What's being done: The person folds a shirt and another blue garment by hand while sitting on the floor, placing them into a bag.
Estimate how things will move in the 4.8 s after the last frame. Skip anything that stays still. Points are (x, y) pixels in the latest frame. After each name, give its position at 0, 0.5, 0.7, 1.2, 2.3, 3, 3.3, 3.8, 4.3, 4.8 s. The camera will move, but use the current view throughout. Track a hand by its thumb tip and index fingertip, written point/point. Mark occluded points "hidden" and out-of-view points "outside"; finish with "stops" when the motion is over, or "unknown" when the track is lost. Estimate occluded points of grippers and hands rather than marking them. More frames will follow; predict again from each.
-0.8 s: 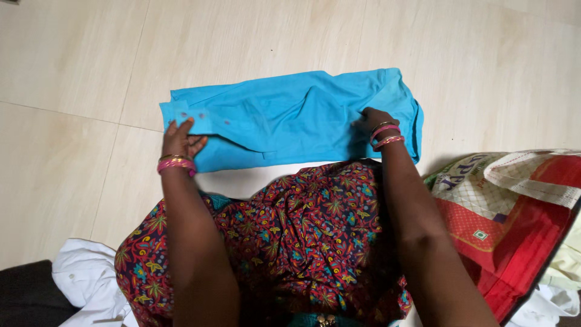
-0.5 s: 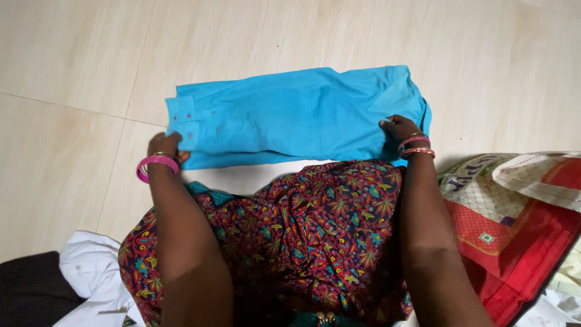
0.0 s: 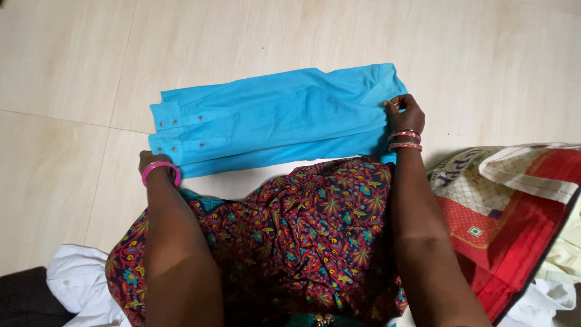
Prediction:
turquoise blue long-sleeved shirt: (281, 121) (281, 119) (285, 117) (286, 118) (292, 120) (291, 122) (295, 118) (286, 117) (302, 117) (308, 114)
left hand: (161, 159)/(153, 155) (178, 155)/(151, 157) (180, 156)/(157, 158) (205, 139)/(180, 112) (228, 160)/(201, 119) (229, 161)/(199, 126) (158, 126)/(156, 122) (159, 127)/(157, 126) (168, 130)/(159, 129) (183, 88)/(175, 92)
right hand: (385, 103)/(394, 104) (378, 146)/(396, 131) (396, 134)/(405, 126) (388, 128)/(387, 123) (364, 82)/(386, 67) (363, 88)/(377, 74) (353, 83)/(378, 62) (374, 80)/(378, 90) (378, 95)/(378, 102) (378, 86)/(382, 98)

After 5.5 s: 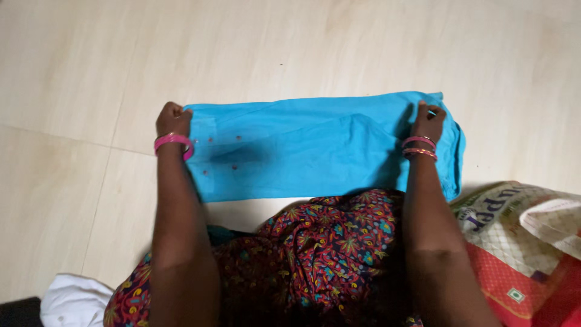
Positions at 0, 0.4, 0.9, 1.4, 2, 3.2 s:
turquoise blue long-sleeved shirt: (322, 149) (312, 147) (302, 144) (301, 141) (311, 138) (311, 138)
left hand: (191, 112)/(183, 115) (176, 121)/(171, 125) (163, 125)/(159, 127) (175, 122)/(151, 111) (247, 135)/(231, 117) (281, 146)/(270, 126)
right hand: (422, 102)/(429, 108) (414, 101)/(419, 105) (414, 91)/(416, 93) (408, 89)/(425, 78) (312, 121)/(322, 97) (363, 111)/(382, 94)

